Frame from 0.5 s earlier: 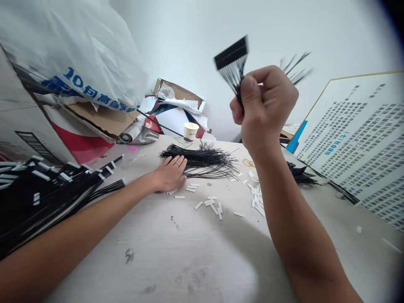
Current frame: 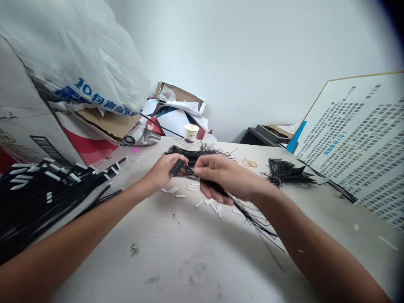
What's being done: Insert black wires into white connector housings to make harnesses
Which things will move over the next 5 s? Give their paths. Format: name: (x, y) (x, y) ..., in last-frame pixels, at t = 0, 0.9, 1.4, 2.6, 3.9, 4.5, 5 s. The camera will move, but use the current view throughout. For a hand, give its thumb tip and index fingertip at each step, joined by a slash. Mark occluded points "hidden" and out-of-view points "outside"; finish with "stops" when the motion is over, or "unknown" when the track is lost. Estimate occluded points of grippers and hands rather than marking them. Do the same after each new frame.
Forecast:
black wire bundle with black connector: (216, 187) (205, 213) (208, 213) (187, 248) (191, 240) (194, 248) (195, 257)
black wire harness with white connector: (92, 207) (92, 207) hidden (88, 196) stops
right hand: (192, 170)/(200, 178) (189, 202)/(193, 205) (192, 206)/(196, 213) (173, 230)/(174, 236) (249, 198)/(253, 210) (214, 191)/(211, 197) (181, 209)/(187, 208)

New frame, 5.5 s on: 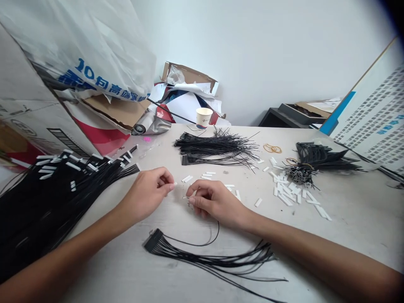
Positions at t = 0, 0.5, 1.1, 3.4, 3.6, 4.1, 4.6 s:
black wire bundle with black connector: (207, 260) (208, 250) (182, 232) (174, 217) (186, 249) (198, 244) (204, 214)
white connector housing: (174, 183) (181, 206) (170, 197) hidden hidden hidden (176, 213)
left hand: (175, 182)/(174, 186) (187, 208)/(185, 204) (179, 198)/(173, 201) (228, 272)/(218, 256) (185, 199)/(189, 207) (176, 193)/(178, 200) (178, 211)/(176, 221)
right hand: (189, 200)/(189, 200) (189, 207)/(188, 206) (194, 226)/(194, 238) (177, 221)/(185, 217) (186, 209)/(190, 206) (205, 202)/(208, 209) (185, 210)/(187, 214)

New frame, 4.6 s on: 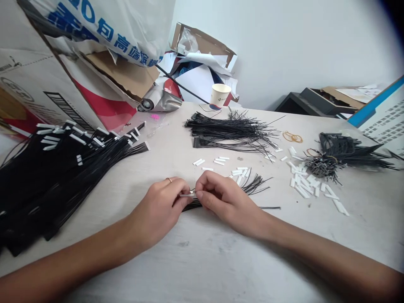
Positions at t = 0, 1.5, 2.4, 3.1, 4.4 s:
black wire bundle with black connector: (218, 198) (210, 194) (212, 193) (214, 194) (203, 195)
white connector housing: (187, 194) (179, 184) (179, 182) (183, 187) (168, 162)
left hand: (188, 193)/(186, 202) (191, 188)/(186, 172) (189, 186)/(182, 182) (187, 186)/(185, 183) (175, 161)/(168, 162)

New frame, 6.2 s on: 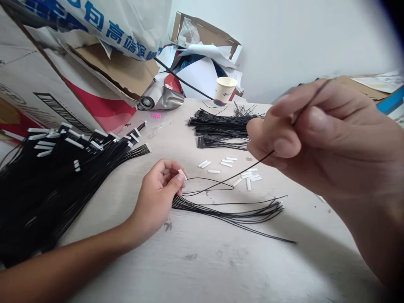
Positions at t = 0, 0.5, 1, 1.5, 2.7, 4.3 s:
black wire bundle with black connector: (222, 214) (219, 219) (218, 221) (218, 223) (207, 214) (213, 236)
right hand: (277, 121)/(261, 123) (204, 177)/(199, 185) (202, 182)/(195, 187) (204, 182)/(194, 186) (204, 206)/(209, 215) (283, 199)/(286, 207)

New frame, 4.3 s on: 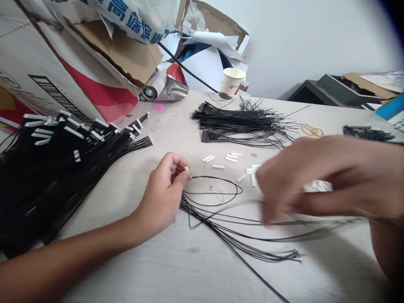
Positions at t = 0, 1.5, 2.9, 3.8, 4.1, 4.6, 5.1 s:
black wire bundle with black connector: (221, 231) (221, 230) (216, 236) (202, 224) (202, 222) (204, 222) (208, 225)
left hand: (189, 171)/(187, 171) (191, 170)/(191, 168) (188, 168)/(186, 168) (184, 165)/(180, 166) (182, 166)/(180, 166) (185, 168)/(184, 168) (189, 171)/(189, 172)
right hand: (302, 194)/(299, 203) (214, 178)/(210, 183) (210, 171)/(206, 172) (211, 212)/(214, 223) (198, 207)/(199, 215) (194, 208)/(197, 214) (196, 204)/(196, 211)

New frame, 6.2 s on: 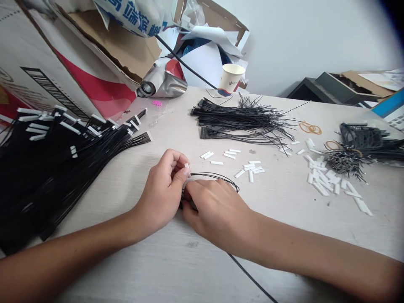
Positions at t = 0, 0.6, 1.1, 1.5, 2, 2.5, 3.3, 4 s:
black wire bundle with black connector: (205, 221) (213, 229) (213, 227) (213, 227) (213, 227) (214, 228) stops
right hand: (194, 200)/(194, 207) (197, 203)/(190, 201) (269, 160)/(262, 179) (208, 169)/(207, 167) (222, 173)/(220, 179) (224, 173)/(224, 180) (214, 172)/(210, 178) (205, 174)/(203, 179)

